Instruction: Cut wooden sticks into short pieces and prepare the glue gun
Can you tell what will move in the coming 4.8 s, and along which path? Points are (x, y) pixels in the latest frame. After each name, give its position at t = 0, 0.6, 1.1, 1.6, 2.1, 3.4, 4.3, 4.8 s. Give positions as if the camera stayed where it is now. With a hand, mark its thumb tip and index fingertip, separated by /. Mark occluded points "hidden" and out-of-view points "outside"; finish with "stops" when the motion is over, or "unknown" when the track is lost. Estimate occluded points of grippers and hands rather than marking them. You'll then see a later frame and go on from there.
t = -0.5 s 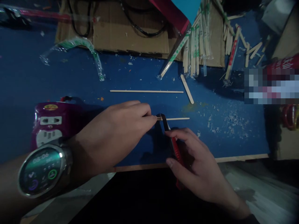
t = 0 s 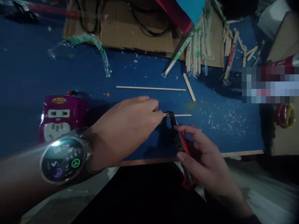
red utility knife: (182, 147) (180, 149) (175, 145) (179, 150) (177, 146) (175, 144) (172, 140) (172, 143)
left hand: (149, 120)/(153, 124) (152, 118)/(158, 121) (151, 118)/(157, 121) (149, 117)/(155, 122) (149, 117)/(156, 121) (147, 117)/(157, 118) (151, 118)/(156, 119) (153, 119)/(156, 122)
right hand: (177, 150)/(174, 129) (173, 152)/(171, 127) (170, 149)/(171, 117) (173, 152)/(173, 121) (174, 146)/(175, 118) (173, 146)/(171, 119) (171, 146)/(168, 118) (169, 147)/(167, 118)

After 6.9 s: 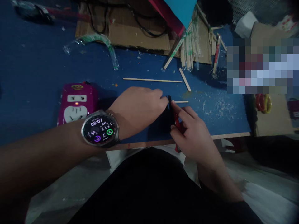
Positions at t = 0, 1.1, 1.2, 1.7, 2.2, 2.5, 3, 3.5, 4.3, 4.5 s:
red utility knife: (175, 121) (178, 122) (179, 122) (178, 119) (181, 123) (177, 115) (177, 117) (182, 123) (181, 120) (180, 119)
left hand: (156, 103)/(155, 107) (157, 109)/(157, 112) (156, 109)/(157, 113) (154, 107)/(155, 113) (154, 107)/(157, 111) (154, 107)/(155, 112) (154, 109)/(158, 111) (156, 108)/(159, 109) (156, 105)/(160, 103) (154, 104)/(160, 102)
right hand: (174, 125)/(170, 101) (178, 126)/(171, 103) (177, 126)/(171, 104) (176, 121)/(169, 103) (179, 126)/(172, 107) (177, 118)/(168, 99) (178, 120)/(171, 100) (181, 126)/(172, 106) (179, 122)/(171, 101) (179, 122)/(171, 101)

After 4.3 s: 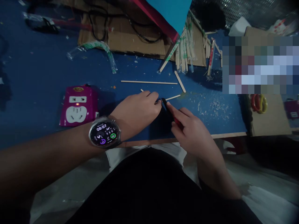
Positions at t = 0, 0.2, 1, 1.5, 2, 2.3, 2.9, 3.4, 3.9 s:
red utility knife: (176, 119) (175, 119) (169, 114) (173, 121) (167, 111) (166, 109) (194, 112) (202, 96) hidden
long thin wooden stick: (170, 99) (169, 99) (171, 97) (169, 98) (169, 94) (169, 94) (163, 93) (165, 96) (162, 98)
left hand: (151, 106)/(156, 104) (150, 105)/(156, 103) (152, 104)/(154, 105) (155, 102)/(154, 102) (153, 102)/(154, 104) (152, 103)/(153, 103) (148, 100)/(151, 100) (151, 100)/(151, 102) (160, 100)/(161, 100)
right hand: (173, 122)/(166, 102) (173, 122)/(167, 102) (169, 115)/(163, 97) (172, 124)/(166, 104) (169, 115)/(163, 95) (168, 114)/(162, 94) (191, 114)/(189, 92) (201, 96)/(199, 82) (180, 94)/(172, 95)

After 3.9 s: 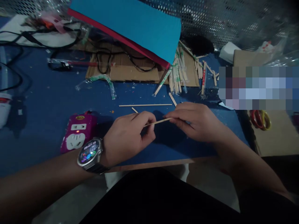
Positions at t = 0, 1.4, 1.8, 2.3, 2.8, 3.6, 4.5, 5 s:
long thin wooden stick: (155, 123) (154, 126) (160, 132) (156, 135) stops
short wooden stick piece: (135, 111) (135, 111) (135, 111) (153, 128) (153, 130) (156, 131) stops
left hand: (152, 125)/(154, 125) (144, 122)/(154, 109) (130, 119)/(139, 120) (143, 129)/(147, 133) (151, 135)/(147, 136) (148, 133)/(151, 139) (141, 134)/(145, 142) unknown
right hand: (171, 120)/(165, 119) (174, 124)/(168, 122) (167, 129)/(164, 129) (167, 133)/(166, 135) (169, 133)/(168, 134) (166, 133)/(165, 134) (166, 133)/(162, 134) (166, 133)/(162, 135)

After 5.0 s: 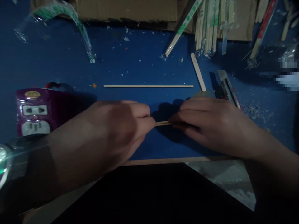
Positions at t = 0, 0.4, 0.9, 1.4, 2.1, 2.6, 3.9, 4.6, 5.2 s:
long thin wooden stick: (163, 124) (163, 125) (163, 123) (162, 123) (163, 123) (163, 123) (162, 123) (162, 123) (175, 121)
right hand: (178, 124)/(172, 125) (179, 122)/(172, 125) (182, 121)/(173, 125) (180, 120)/(173, 124) (181, 120)/(173, 124) (182, 120)/(174, 123) (178, 124)/(168, 123) (180, 122)/(166, 124) unknown

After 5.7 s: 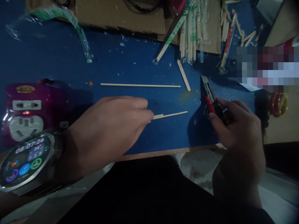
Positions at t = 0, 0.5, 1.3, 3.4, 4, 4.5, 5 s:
red utility knife: (214, 106) (188, 136) (177, 152) (163, 108) (160, 110) (163, 108) (179, 141)
long thin wooden stick: (167, 116) (165, 116) (159, 117) (148, 119) (160, 118) (156, 113) (165, 117)
left hand: (147, 118)/(144, 127) (147, 117)/(148, 124) (148, 117)/(151, 116) unknown
right hand: (210, 115)/(215, 98) (187, 149)/(183, 121) (176, 158)/(172, 129) (158, 119)/(163, 101) (159, 118)/(163, 103) (158, 119)/(159, 101) (183, 145)/(179, 113)

